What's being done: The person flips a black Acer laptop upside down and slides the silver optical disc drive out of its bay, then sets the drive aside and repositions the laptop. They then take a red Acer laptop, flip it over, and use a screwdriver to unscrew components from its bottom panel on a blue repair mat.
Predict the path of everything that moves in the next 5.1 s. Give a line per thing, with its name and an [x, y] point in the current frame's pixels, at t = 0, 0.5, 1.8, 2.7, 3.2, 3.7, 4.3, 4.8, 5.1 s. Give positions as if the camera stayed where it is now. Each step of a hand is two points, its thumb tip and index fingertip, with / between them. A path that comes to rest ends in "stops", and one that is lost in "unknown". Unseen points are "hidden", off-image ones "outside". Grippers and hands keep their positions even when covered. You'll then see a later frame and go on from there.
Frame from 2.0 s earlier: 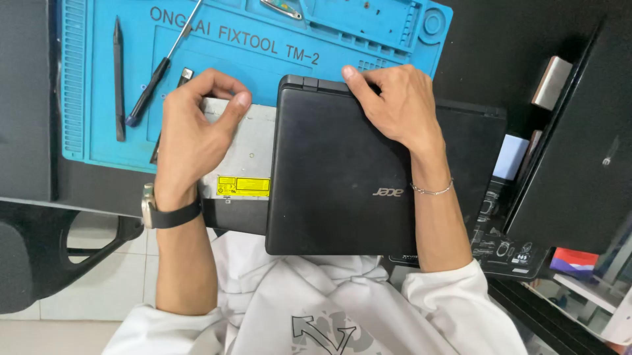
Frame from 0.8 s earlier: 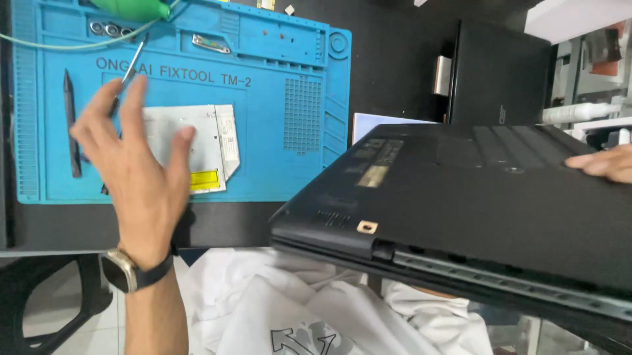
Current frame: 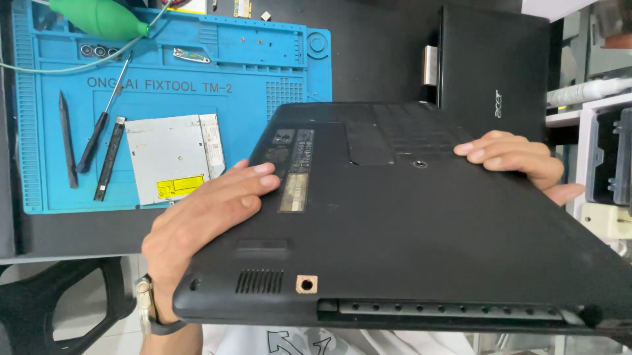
black Acer laptop: [390, 197] [373, 194] [367, 157] [313, 152] [312, 144] [316, 148] [325, 146] [342, 150] [351, 141]
left hand: [248, 232]/[251, 195] [231, 220]/[231, 201] [170, 189]/[154, 153] [55, 242]/[107, 171] unknown
right hand: [578, 202]/[500, 167] [554, 194]/[475, 163] [528, 227]/[483, 188] [488, 265]/[456, 227] [479, 257]/[472, 222] [455, 260]/[470, 240] [462, 246]/[451, 216] [473, 252]/[459, 222] [452, 266]/[483, 204]

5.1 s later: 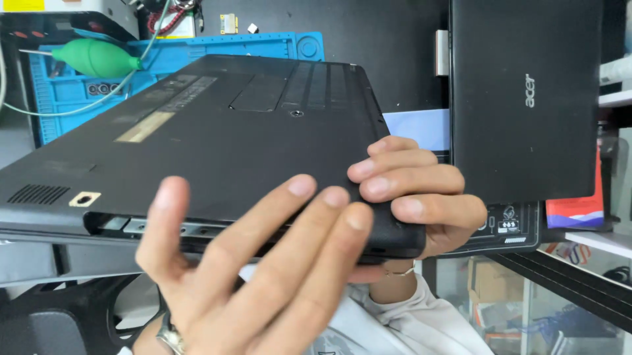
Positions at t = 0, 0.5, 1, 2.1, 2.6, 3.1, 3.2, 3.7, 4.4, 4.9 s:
black Acer laptop: [242, 143] [236, 141] [235, 147] [260, 158] [242, 160] [236, 143] [238, 152] [243, 140] [239, 140] [226, 183]
silver optical disc drive: hidden hidden hidden [136, 153] [91, 185] [241, 337] outside [293, 345] outside outside
right hand: [366, 275]/[409, 202] [362, 270]/[406, 219] [412, 284]/[432, 210] [407, 229]/[368, 135] [397, 275]/[353, 139] [391, 230]/[356, 129] [378, 223]/[353, 131] [348, 198]/[348, 126] [333, 165]/[331, 127] [317, 252]/[330, 166]

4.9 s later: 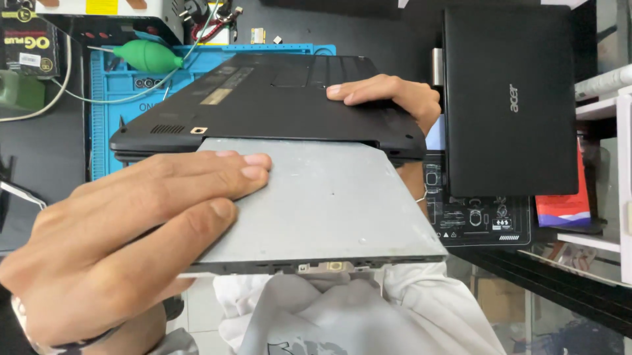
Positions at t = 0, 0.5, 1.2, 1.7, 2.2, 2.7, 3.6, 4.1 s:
black Acer laptop: [281, 106] [288, 108] [290, 103] [306, 102] [290, 107] [292, 112] [297, 110] [317, 82]
silver optical disc drive: [301, 202] [174, 211] [83, 217] [288, 232] [305, 211] [311, 230] [280, 233] [340, 152]
right hand: [340, 156]/[350, 104] [365, 134]/[359, 96] [398, 133]/[366, 90] [377, 139]/[370, 99] [387, 172]/[358, 105] [358, 133]/[360, 112] [369, 138]/[359, 107] [379, 120]/[362, 84]

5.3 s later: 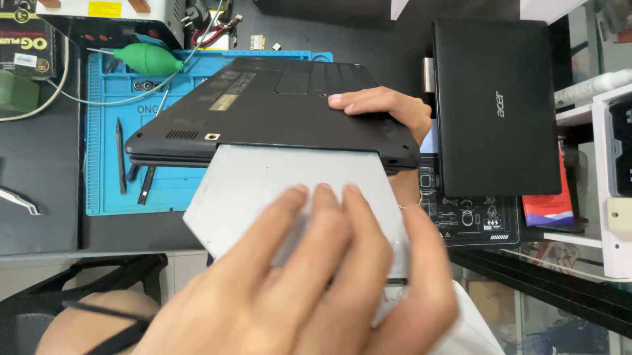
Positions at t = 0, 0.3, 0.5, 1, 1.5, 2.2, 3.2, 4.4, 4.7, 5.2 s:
black Acer laptop: [281, 110] [290, 100] [287, 93] [297, 103] [290, 110] [284, 120] [284, 123] [281, 133] stops
silver optical disc drive: [296, 202] [244, 195] [198, 135] [295, 172] [323, 209] [307, 224] [314, 227] [310, 259] [323, 267] [308, 265]
left hand: [361, 262]/[378, 221] [308, 352]/[288, 312] [185, 176]/[133, 121] [202, 190]/[181, 126] [273, 229]/[269, 214] [279, 253]/[292, 225] [284, 247]/[291, 213] [253, 290]/[247, 286] [232, 332]/[247, 307] [236, 291]/[233, 292]
right hand: [345, 147]/[351, 115] [359, 126]/[354, 100] [379, 159]/[354, 96] [362, 132]/[358, 103] [364, 137]/[361, 111] [349, 132]/[352, 121] [353, 154]/[353, 123] [360, 175]/[354, 128] [362, 163]/[356, 123] [366, 191]/[352, 127]

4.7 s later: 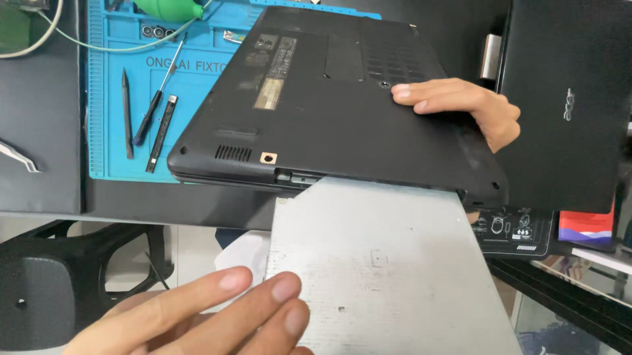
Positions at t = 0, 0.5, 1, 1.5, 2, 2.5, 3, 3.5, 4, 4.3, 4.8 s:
black Acer laptop: [336, 104] [332, 106] [334, 108] [339, 105] [337, 105] [339, 107] [343, 101] [339, 95] [351, 97] [351, 94] [351, 107]
silver optical disc drive: [380, 271] [374, 273] [371, 270] [362, 260] [381, 244] [383, 246] [382, 224] [382, 216] [400, 226] [415, 220] [401, 248]
left hand: [275, 333]/[294, 308] [288, 293]/[285, 294] [283, 304]/[276, 297] [267, 306]/[266, 280] [323, 278]/[325, 260] [314, 246]/[320, 242] [297, 211]/[300, 231] [301, 200]/[302, 220] [282, 217]/[299, 189] [292, 243]/[293, 197] [333, 248]/[336, 256]
right hand: [426, 156]/[422, 108] [428, 188]/[418, 111] [412, 157]/[416, 112] [409, 141]/[414, 110] [410, 143]/[411, 104] [420, 158]/[414, 109] [411, 150]/[414, 100] [427, 187]/[415, 105] [469, 211]/[430, 127] [460, 191]/[428, 119] [467, 181]/[442, 120]

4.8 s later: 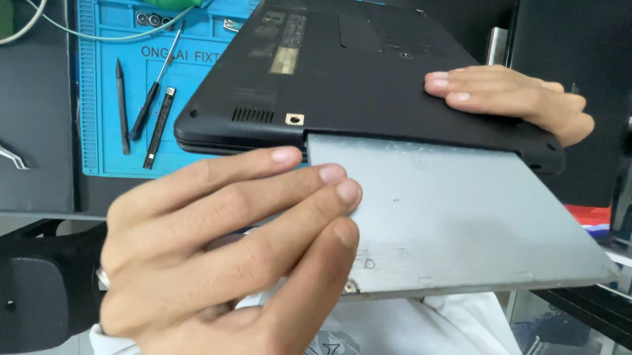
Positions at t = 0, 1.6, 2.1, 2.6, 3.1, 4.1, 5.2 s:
black Acer laptop: [365, 79] hidden [322, 98] [318, 105] [330, 103] [325, 105] [316, 99]
silver optical disc drive: [434, 212] [193, 30] [176, 87] [185, 94] [196, 88] [191, 89] [176, 68]
left hand: [358, 215]/[364, 221] [184, 46]/[164, 53] [177, 81]/[178, 75] [172, 78]/[173, 72] [184, 74]/[185, 65] [178, 75]/[182, 70] [161, 53]/[160, 57]

